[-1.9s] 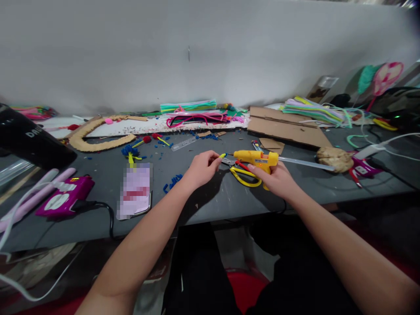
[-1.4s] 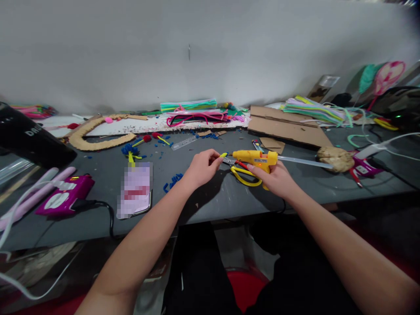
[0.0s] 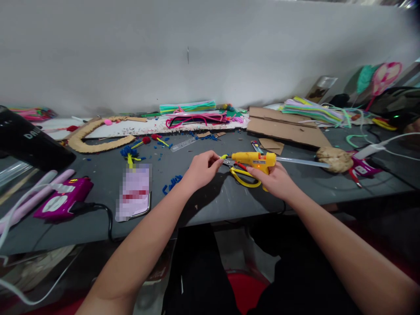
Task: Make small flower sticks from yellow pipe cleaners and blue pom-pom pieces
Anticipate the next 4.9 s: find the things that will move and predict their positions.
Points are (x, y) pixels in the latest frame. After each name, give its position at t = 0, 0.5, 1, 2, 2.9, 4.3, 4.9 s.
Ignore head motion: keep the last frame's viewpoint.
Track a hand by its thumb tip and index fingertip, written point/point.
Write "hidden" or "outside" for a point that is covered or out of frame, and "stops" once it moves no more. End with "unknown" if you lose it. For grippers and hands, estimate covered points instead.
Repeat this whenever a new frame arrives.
yellow hot glue gun: (259, 161) (259, 161) (272, 154) (284, 162) stops
right hand: (248, 168)/(242, 162) (249, 168)/(242, 162) (258, 160)/(256, 156) (274, 170)/(277, 169) (244, 164)/(241, 166) (227, 160)/(225, 162) (239, 157)/(240, 158)

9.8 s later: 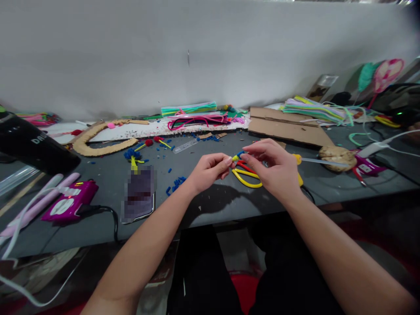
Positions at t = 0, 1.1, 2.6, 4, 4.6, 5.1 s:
yellow pipe cleaner stick: (235, 159) (235, 157) (226, 152) (192, 132) (215, 146) (219, 148)
small blue pom-pom piece: (240, 154) (241, 154) (229, 149) (193, 127) (219, 143) (223, 145)
left hand: (235, 160)/(235, 169) (235, 161)/(234, 168) (228, 158)/(227, 159) (196, 137)/(196, 138) (219, 152)/(217, 155) (225, 154)/(221, 159)
right hand: (244, 156)/(243, 152) (240, 159)/(240, 157) (268, 211)/(279, 215) (186, 187)/(185, 184) (224, 157)/(226, 158) (226, 153)/(226, 154)

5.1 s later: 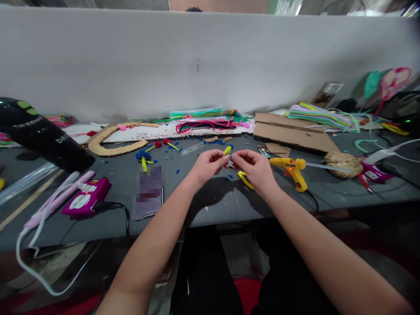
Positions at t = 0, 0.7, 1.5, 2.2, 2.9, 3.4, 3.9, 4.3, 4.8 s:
yellow pipe cleaner stick: (227, 151) (204, 163) (229, 156) (229, 155) (231, 156) (230, 157) (230, 156) (227, 154) (231, 184)
small blue pom-pom piece: (230, 148) (208, 161) (232, 153) (233, 150) (235, 152) (234, 153) (235, 153) (232, 150) (236, 179)
left hand: (233, 157)/(228, 162) (207, 168)/(201, 174) (236, 162)/(229, 170) (235, 162)/(228, 169) (237, 165)/(229, 170) (235, 166)/(231, 168) (237, 168)/(233, 168) (234, 162)/(228, 165) (237, 193)/(231, 201)
right hand: (234, 155)/(233, 157) (231, 172)/(231, 175) (231, 164)/(232, 165) (236, 162)/(233, 164) (235, 164)/(233, 170) (232, 165)/(232, 177) (233, 164)/(237, 188) (250, 163)/(256, 170) (247, 191)/(252, 199)

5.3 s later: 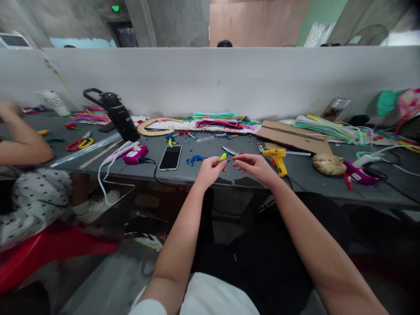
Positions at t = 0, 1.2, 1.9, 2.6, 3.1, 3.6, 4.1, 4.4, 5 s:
yellow hot glue gun: (276, 157) (276, 157) (276, 157) (276, 153) (262, 169) stops
yellow pipe cleaner stick: (224, 157) (232, 160) (233, 161) stops
left hand: (228, 161)/(226, 169) (239, 164)/(233, 171) (241, 165)/(236, 173) (238, 168)/(232, 173) stops
right hand: (236, 164)/(230, 160) (238, 165)/(237, 169) (250, 168)/(257, 177) (264, 159)/(262, 160) (252, 176)/(254, 181) stops

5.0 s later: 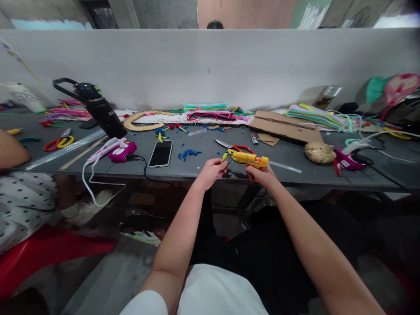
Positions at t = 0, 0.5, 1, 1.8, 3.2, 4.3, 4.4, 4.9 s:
yellow hot glue gun: (253, 161) (253, 161) (253, 161) (277, 148) stops
yellow pipe cleaner stick: (225, 157) (224, 156) (224, 156) (222, 155) (227, 158) (230, 168) (230, 168) (235, 171)
left hand: (230, 162)/(225, 167) (230, 162)/(225, 168) (229, 161)/(224, 166) (227, 161)/(222, 165) (232, 163)/(229, 169) (232, 170)/(230, 176) (232, 169)/(230, 173) (234, 172)/(232, 177)
right hand: (245, 168)/(246, 172) (245, 168)/(247, 173) (245, 169)/(248, 174) (267, 150)/(274, 153) (234, 165)/(233, 166) (242, 167)/(243, 168) (242, 167)/(243, 169) (240, 171)/(241, 171)

